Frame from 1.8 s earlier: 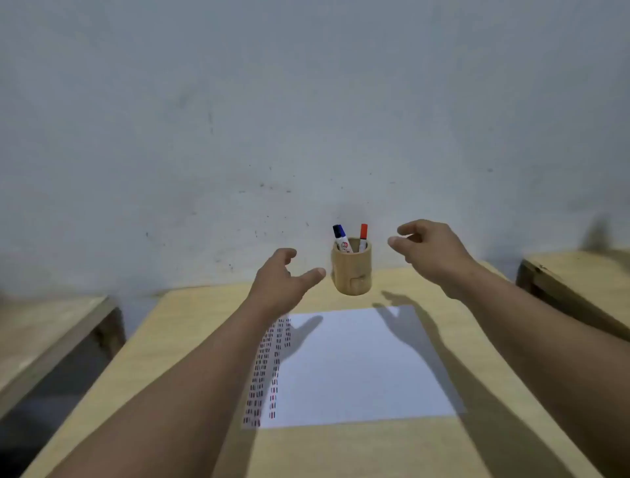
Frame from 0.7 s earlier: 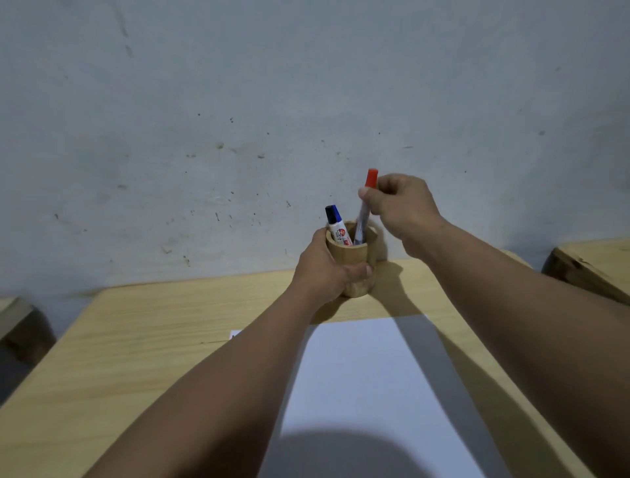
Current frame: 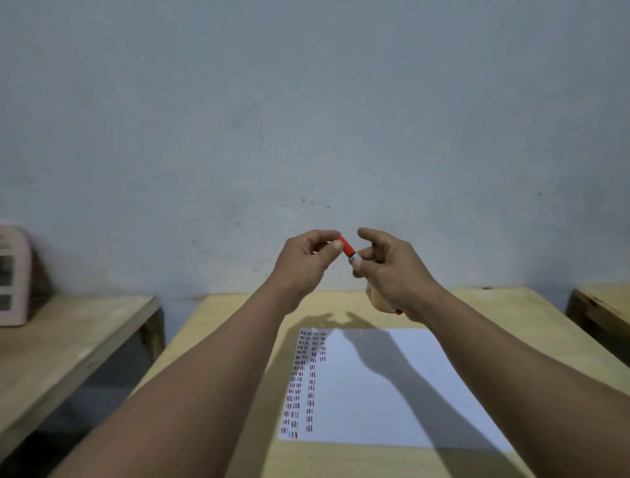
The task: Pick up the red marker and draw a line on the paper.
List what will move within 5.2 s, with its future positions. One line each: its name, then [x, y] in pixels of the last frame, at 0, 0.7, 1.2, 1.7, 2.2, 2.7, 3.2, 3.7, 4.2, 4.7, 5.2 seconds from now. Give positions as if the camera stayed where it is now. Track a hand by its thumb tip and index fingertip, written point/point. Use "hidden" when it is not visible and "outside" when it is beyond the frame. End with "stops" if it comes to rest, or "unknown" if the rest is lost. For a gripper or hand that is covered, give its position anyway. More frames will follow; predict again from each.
red marker: [357, 262] [339, 289] [355, 317] [357, 296] [359, 331] [348, 333] stops
red marker cap: [346, 246] [310, 279] [289, 317] [274, 344] [273, 348] [273, 348] [273, 348] [273, 348] [273, 348] [274, 354] [273, 340]
left hand: [340, 242]/[343, 236] [310, 261]/[314, 280] [274, 333]/[276, 333] [279, 348]/[273, 339] [301, 390]/[303, 368] [299, 387]/[304, 368] [301, 388]/[303, 364] [301, 388]/[304, 366] [301, 386]/[305, 367] [284, 362]/[281, 347] [279, 341]/[276, 336]
right hand: [351, 259]/[357, 229] [339, 297]/[334, 303] [354, 303]/[337, 296] [339, 308]/[332, 311] [337, 347]/[336, 348] [328, 347]/[328, 355] [330, 347]/[330, 356] [329, 347]/[328, 357] [329, 350]/[328, 358] [333, 345]/[330, 352] [329, 341]/[326, 347]

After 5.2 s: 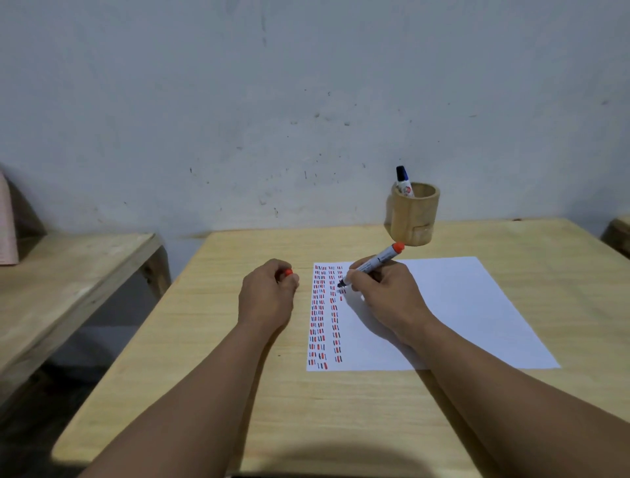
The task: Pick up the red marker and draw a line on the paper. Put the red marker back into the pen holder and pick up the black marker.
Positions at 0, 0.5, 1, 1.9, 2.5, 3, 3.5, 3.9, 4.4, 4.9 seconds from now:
red marker: [373, 263] [392, 226] [410, 213] [401, 192] [440, 159] [429, 183] stops
red marker cap: [287, 273] [327, 235] [353, 220] [385, 187] [452, 126] [430, 172] hidden hidden hidden [429, 172]
black marker: [404, 186] [404, 186] [404, 186] [404, 186] [404, 186] [404, 186] [404, 176] [410, 182] [405, 147] [374, 181]
black marker cap: [401, 173] [401, 173] [401, 173] [401, 173] [401, 173] [401, 173] [403, 169] [410, 153] [409, 93] [342, 145]
left hand: [294, 274]/[291, 269] [322, 231]/[324, 230] [348, 216]/[353, 225] [381, 178]/[383, 182] [441, 210]/[415, 186] [442, 214]/[412, 190] [425, 209]/[410, 200] [436, 216]/[411, 190] [407, 124]/[412, 121] [365, 145]/[362, 151]
right hand: [351, 271]/[348, 277] [361, 230]/[361, 233] [379, 212]/[377, 216] [398, 196]/[397, 193] [439, 140]/[440, 138] [415, 184]/[427, 183] [396, 168]/[412, 182] [412, 152]/[416, 167] [405, 90]/[405, 106] [390, 188]/[385, 195]

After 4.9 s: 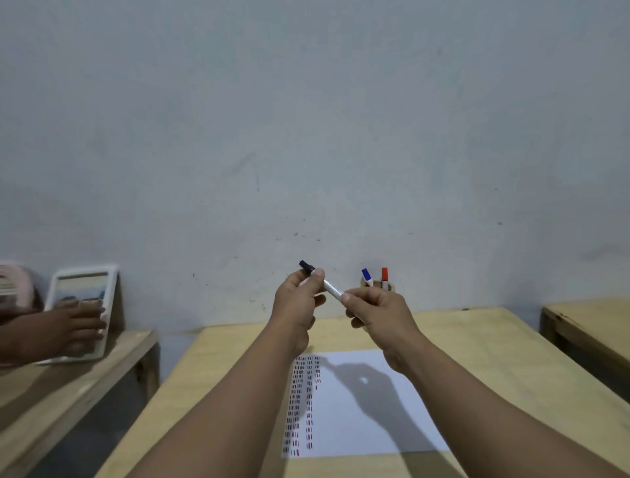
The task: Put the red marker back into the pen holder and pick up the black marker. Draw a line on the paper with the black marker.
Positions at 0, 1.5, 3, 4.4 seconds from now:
black marker: [332, 290] [362, 332] [345, 352] [343, 353]
black marker cap: [307, 267] [277, 367] [275, 377] [275, 377]
left hand: [322, 267]/[323, 269] [274, 372]/[280, 372] [303, 415]/[294, 411] [304, 413]/[295, 410]
right hand: [342, 296]/[340, 300] [340, 333]/[337, 342] [326, 366]/[327, 373] [324, 368]/[324, 375]

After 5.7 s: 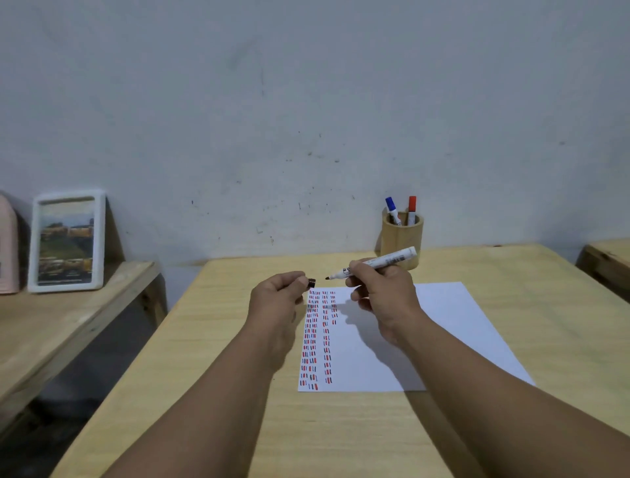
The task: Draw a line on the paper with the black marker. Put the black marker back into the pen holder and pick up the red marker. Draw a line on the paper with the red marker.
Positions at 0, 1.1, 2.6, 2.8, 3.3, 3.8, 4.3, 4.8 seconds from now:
red marker: [411, 217] [411, 217] hidden hidden [411, 216] [417, 186] [403, 206] [380, 237]
red marker cap: [412, 203] [412, 203] hidden hidden [412, 200] [424, 151] [393, 188] [347, 243]
black marker: [375, 264] [408, 234] [398, 201] [396, 208] [393, 214] stops
black marker cap: [311, 283] [356, 247] [400, 187] [397, 197] [390, 202] stops
left hand: [306, 281]/[307, 276] [356, 252]/[354, 246] [350, 300]/[331, 276] [350, 300]/[332, 276] [350, 301]/[332, 277] [350, 296]/[333, 277] [363, 208]/[357, 196] [348, 247]/[349, 244]
right hand: [352, 264]/[348, 269] [377, 229]/[374, 242] [395, 209]/[397, 216] [395, 209]/[400, 216] [412, 205]/[414, 213] [418, 154]/[419, 159] [364, 229]/[350, 207] [385, 235]/[392, 235]

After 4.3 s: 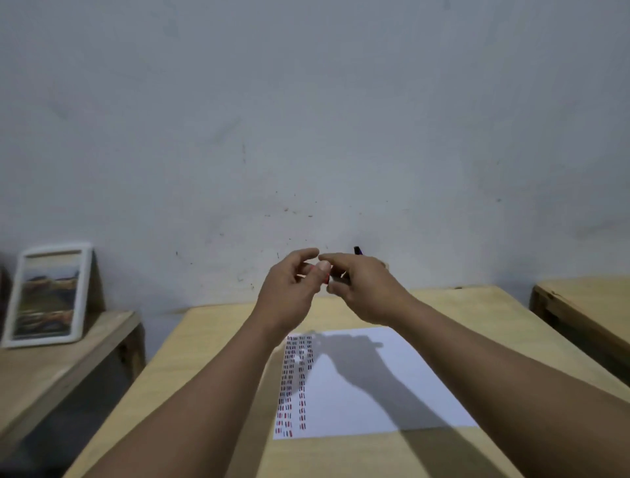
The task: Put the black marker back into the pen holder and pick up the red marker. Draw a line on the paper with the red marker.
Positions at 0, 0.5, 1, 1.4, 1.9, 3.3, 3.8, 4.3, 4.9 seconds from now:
red marker: [362, 260] [337, 290] [367, 281] [379, 280] [359, 316] [341, 330] [339, 336] [337, 339] [336, 340]
red marker cap: [353, 244] [310, 296] [326, 308] [325, 316] [285, 353] [267, 355] stops
left hand: [325, 264]/[321, 253] [311, 300]/[313, 297] [333, 311]/[329, 315] [325, 310]/[324, 331] [284, 351]/[283, 355] [270, 355]/[258, 349] [299, 394]/[291, 392] [299, 392]/[293, 393] [300, 393]/[296, 384]
right hand: [328, 282]/[316, 262] [342, 289]/[349, 289] [348, 279]/[345, 295] [362, 275]/[358, 291] [336, 326]/[338, 328] [322, 341]/[320, 342] [321, 347]/[320, 356] [320, 351]/[321, 361] [321, 353]/[322, 362]

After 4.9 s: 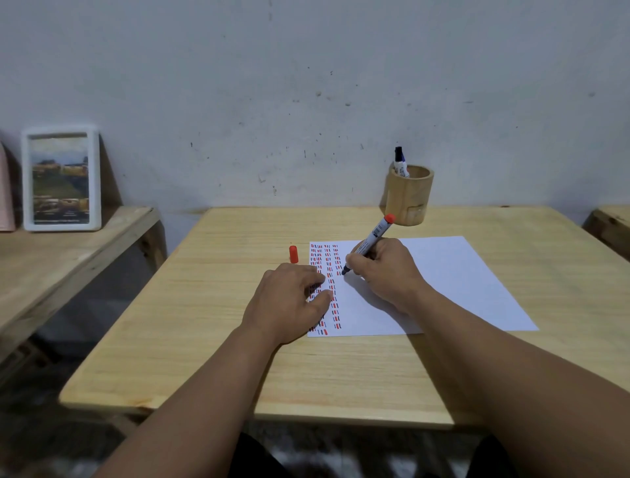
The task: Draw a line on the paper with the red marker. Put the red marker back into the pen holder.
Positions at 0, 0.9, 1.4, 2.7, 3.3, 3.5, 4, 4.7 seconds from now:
red marker: [369, 243] [376, 236] [371, 218] [392, 183] [445, 129] [434, 132] [423, 163] [439, 152]
red marker cap: [293, 253] [295, 243] [296, 237] [378, 176] [464, 91] [453, 91] [426, 150] [441, 138]
left hand: [329, 289]/[323, 283] [308, 268]/[306, 253] [302, 235]/[299, 231] [372, 170]/[374, 170] [406, 169]/[379, 156] [420, 186]/[382, 162] [435, 194]/[409, 172] [433, 204]/[413, 176]
right hand: [351, 255]/[351, 264] [355, 247]/[355, 251] [350, 221]/[345, 228] [385, 180]/[396, 181] [454, 106]/[452, 105] [442, 101]/[444, 101] [414, 163]/[427, 166] [461, 168]/[458, 168]

